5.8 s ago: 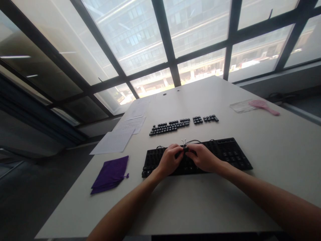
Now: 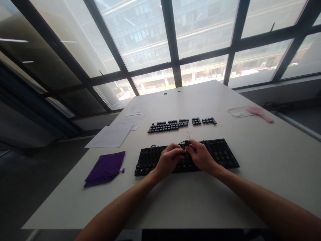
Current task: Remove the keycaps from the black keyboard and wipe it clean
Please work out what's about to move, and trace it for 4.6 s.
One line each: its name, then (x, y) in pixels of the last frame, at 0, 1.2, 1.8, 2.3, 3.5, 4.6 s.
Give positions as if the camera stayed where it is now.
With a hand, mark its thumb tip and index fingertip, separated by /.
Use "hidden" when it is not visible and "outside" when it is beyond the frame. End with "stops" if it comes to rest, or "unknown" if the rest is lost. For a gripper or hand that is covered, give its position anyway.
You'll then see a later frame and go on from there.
black wire keycap puller: (187, 143) (193, 137) (192, 141) (201, 145) (196, 147) (202, 144)
black keycap: (184, 154) (179, 127) stops
left hand: (184, 155)/(185, 153) (180, 127)/(181, 124) (186, 152)/(190, 152) (186, 153)/(190, 153) (184, 150)/(189, 151) (192, 156)/(191, 148)
right hand: (186, 147)/(189, 151) (191, 140)/(190, 144) (192, 145)/(193, 149) (197, 148)/(198, 149) (190, 153)/(191, 153) (195, 145)/(196, 146)

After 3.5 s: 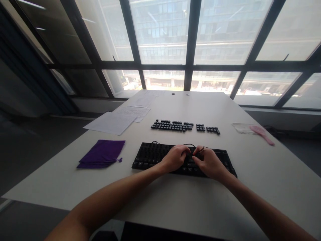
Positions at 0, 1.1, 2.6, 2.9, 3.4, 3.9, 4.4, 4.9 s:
black wire keycap puller: (200, 151) (207, 150) (208, 149) (209, 148) (209, 148) (220, 140) (217, 144) (213, 154)
black keyboard: (184, 159) (184, 159) (184, 159) (184, 159) (184, 159) (184, 159) (175, 160) (176, 158)
black keycap: hidden (194, 155) (188, 145) (190, 138) (191, 130) stops
left hand: (186, 152)/(191, 154) (194, 160)/(194, 152) (187, 145)/(190, 143) (188, 138)/(189, 137) (189, 131)/(190, 130) (194, 134)/(196, 132) (196, 157)/(201, 157) (207, 156)/(210, 158)
right hand: (193, 157)/(194, 157) (200, 149)/(200, 151) (202, 144)/(198, 147) (204, 144)/(200, 147) (204, 144)/(200, 148) (213, 138)/(212, 140) (213, 146)/(215, 149) (212, 157)/(213, 160)

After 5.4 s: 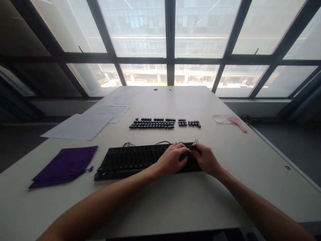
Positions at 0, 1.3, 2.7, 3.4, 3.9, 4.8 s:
black wire keycap puller: (193, 147) (198, 141) (200, 140) (193, 149) (201, 140) (202, 139)
black keycap: hidden (187, 150) (190, 126) stops
left hand: (188, 158)/(191, 153) (185, 154)/(189, 151) (191, 127)/(191, 126) (190, 150)/(192, 149) (199, 158)/(198, 149) (193, 147)/(197, 145)
right hand: (191, 151)/(191, 154) (193, 143)/(194, 146) (197, 142)/(197, 146) (194, 153)/(192, 157) (197, 144)/(197, 149) (197, 140)/(196, 144)

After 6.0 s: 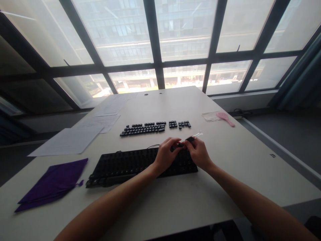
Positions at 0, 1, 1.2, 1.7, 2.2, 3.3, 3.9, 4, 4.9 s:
black wire keycap puller: (191, 139) (187, 140) (190, 139) (193, 137) (207, 129) (208, 127) (202, 128) (196, 133) (190, 150)
black keycap: (181, 145) (180, 147) (181, 146) (180, 142) (184, 132) (179, 127) (181, 126) stops
left hand: (181, 147)/(181, 140) (183, 150)/(183, 142) (184, 148)/(184, 145) (181, 143)/(181, 140) (185, 131)/(186, 130) (181, 128)/(181, 126) (182, 127)/(181, 125) (182, 130)/(183, 130) (190, 163)/(189, 157)
right hand: (185, 141)/(184, 144) (183, 142)/(182, 143) (185, 140)/(185, 145) (188, 137)/(186, 140) (202, 127)/(199, 132) (203, 126)/(200, 131) (197, 129)/(195, 135) (192, 135)/(192, 140) (190, 152)/(187, 156)

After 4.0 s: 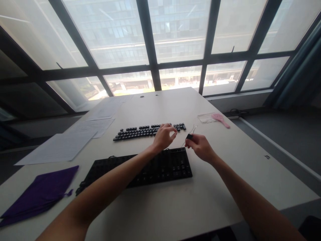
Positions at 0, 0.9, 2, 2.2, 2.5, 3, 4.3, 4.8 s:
black wire keycap puller: (190, 137) (184, 155) (187, 147) (188, 146) (188, 146) (198, 139) (203, 136) (189, 145)
black keycap: hidden hidden (183, 153) (183, 154) (183, 157) (189, 151) (181, 127) (183, 131)
left hand: (176, 133)/(177, 133) (184, 168)/(183, 161) (180, 158)/(184, 155) (181, 159)/(184, 157) (183, 162)/(184, 158) (191, 155)/(193, 151) (182, 127)/(182, 126) (106, 156)/(110, 154)
right hand: (185, 139)/(186, 144) (183, 157)/(181, 161) (182, 150)/(183, 153) (183, 148)/(183, 153) (184, 149)/(183, 155) (193, 140)/(192, 148) (199, 136)/(195, 143) (183, 149)/(183, 146)

